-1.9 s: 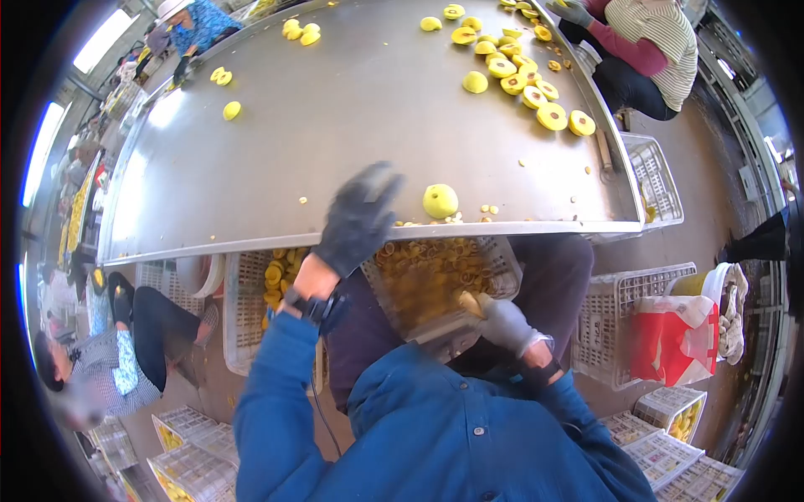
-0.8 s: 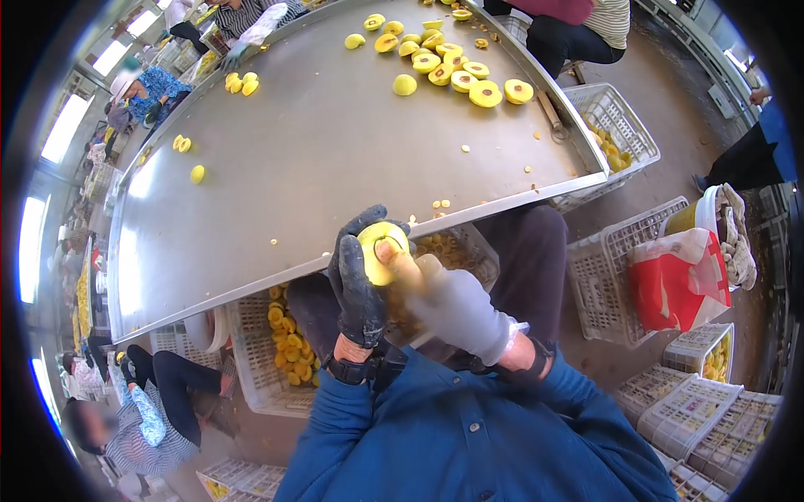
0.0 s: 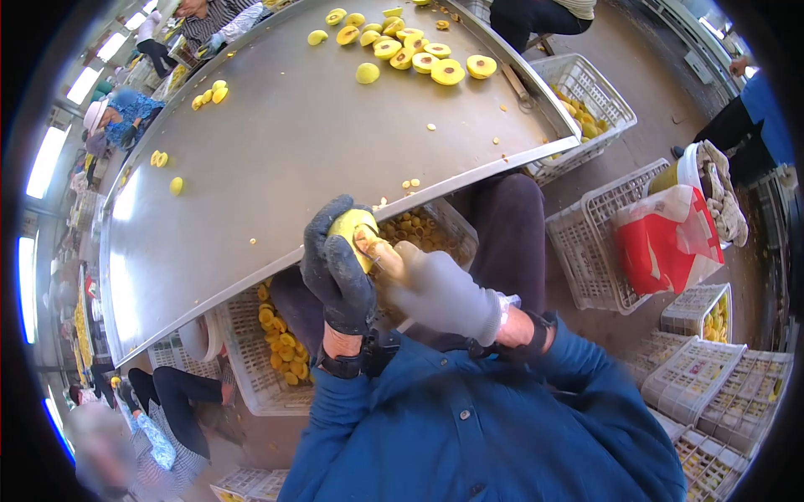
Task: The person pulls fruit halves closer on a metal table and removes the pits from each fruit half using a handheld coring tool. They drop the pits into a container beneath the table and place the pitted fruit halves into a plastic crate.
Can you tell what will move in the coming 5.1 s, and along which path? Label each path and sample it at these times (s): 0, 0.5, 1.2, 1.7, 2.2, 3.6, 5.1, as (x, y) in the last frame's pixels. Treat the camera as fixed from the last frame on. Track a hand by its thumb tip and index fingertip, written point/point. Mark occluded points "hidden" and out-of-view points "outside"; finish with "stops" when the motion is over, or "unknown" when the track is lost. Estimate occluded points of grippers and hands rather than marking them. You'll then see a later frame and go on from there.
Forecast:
wooden-handled coring tool: (383, 255) (394, 265) (382, 261) (372, 258) (359, 262) hidden (380, 227)
yellow peach half: (353, 237) (374, 239) (359, 231) (349, 232) (335, 240) hidden hidden
left hand: (326, 236)/(338, 206) (333, 218)/(367, 203) (308, 212)/(353, 209) (297, 213)/(339, 214) (287, 228)/(323, 226) (292, 370)/(292, 368) (276, 182)/(297, 167)
right hand: (384, 293)/(390, 274) (391, 294)/(384, 287) (385, 282)/(389, 267) (373, 283)/(373, 272) (368, 288)/(362, 273) (429, 267)/(431, 256) (376, 246)/(378, 222)

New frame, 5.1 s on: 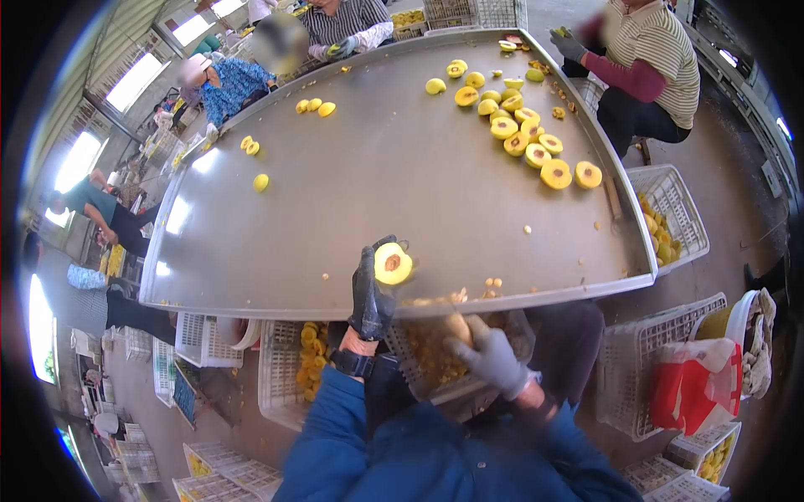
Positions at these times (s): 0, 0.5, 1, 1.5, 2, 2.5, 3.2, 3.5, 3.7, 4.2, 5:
wooden-handled coring tool: (457, 326) (407, 346) (414, 348) (415, 356) (412, 359) (410, 369) (420, 381) (419, 384) (424, 396) (431, 346) hidden
yellow peach half: (392, 264) (385, 333) (392, 335) (395, 333) (391, 341) (386, 342) (399, 368) (399, 366) (412, 384) (362, 332) (298, 389)
left hand: (373, 252)/(396, 240) (348, 327)/(382, 300) (355, 321)/(391, 306) (365, 318)/(393, 302) (359, 337)/(382, 306) (339, 336)/(378, 303) (354, 363)/(410, 314) (337, 349)/(409, 329) (349, 346)/(423, 350) (321, 326)/(360, 303) (272, 385)/(289, 376)
right hand: (448, 344)/(456, 319) (405, 366)/(419, 356) (410, 373)/(421, 358) (408, 383)/(412, 373) (412, 383)/(416, 368) (405, 399)/(397, 387) (419, 402)/(421, 398) (410, 414)/(412, 412) (419, 423)/(417, 420) (421, 368)/(425, 355) (435, 337)/(439, 332)

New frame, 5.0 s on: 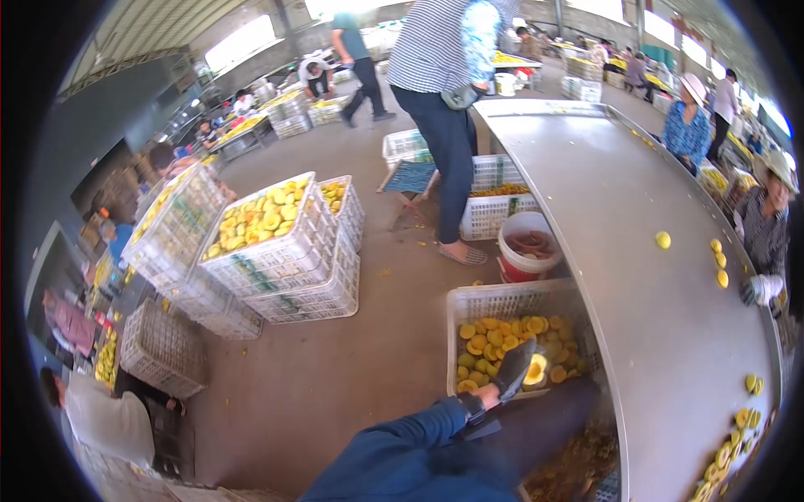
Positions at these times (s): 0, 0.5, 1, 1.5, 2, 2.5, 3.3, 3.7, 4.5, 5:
wooden-handled coring tool: hidden hidden hidden hidden (570, 496) outside outside outside outside (699, 473)
yellow peach half: (534, 369) (523, 406) (518, 400) hidden hidden hidden hidden hidden hidden hidden
yellow peach half: (702, 490) (702, 490) (702, 490) (702, 490) (702, 490) (702, 490) (702, 492) (691, 497) (673, 408) (677, 408)
left hand: (534, 342)/(542, 355) (531, 388)/(533, 390) (521, 385)/(526, 383) (557, 327)/(558, 311) (669, 482)/(684, 478) unknown
right hand: (589, 474)/(590, 475) (589, 470)/(592, 471) (584, 477)/(588, 477) (561, 496)/(564, 491) (570, 501)/(569, 498) outside outside outside outside (697, 481)/(706, 470)

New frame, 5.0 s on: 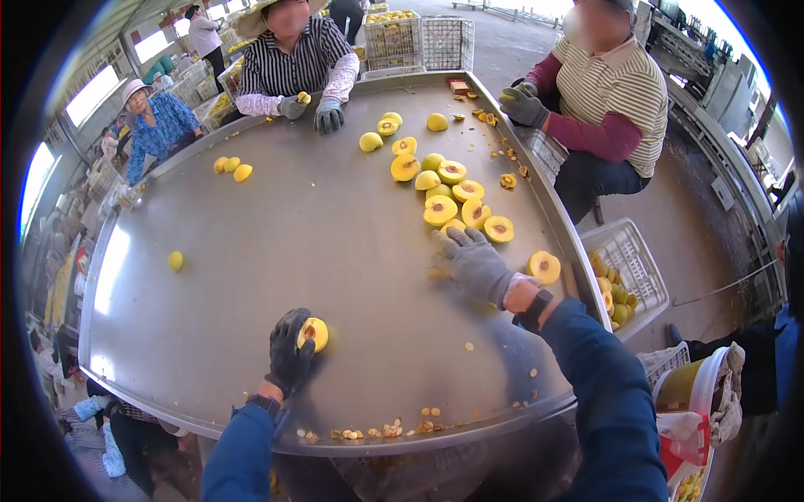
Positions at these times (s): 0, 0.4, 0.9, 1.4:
wooden-handled coring tool: (441, 271) (482, 224) (465, 204) (456, 166)
yellow peach half: (499, 228) (518, 189) hidden hidden
right hand: (453, 275)/(442, 257) (496, 229)/(487, 212) (473, 208)/(465, 191) (455, 181)/(454, 164)

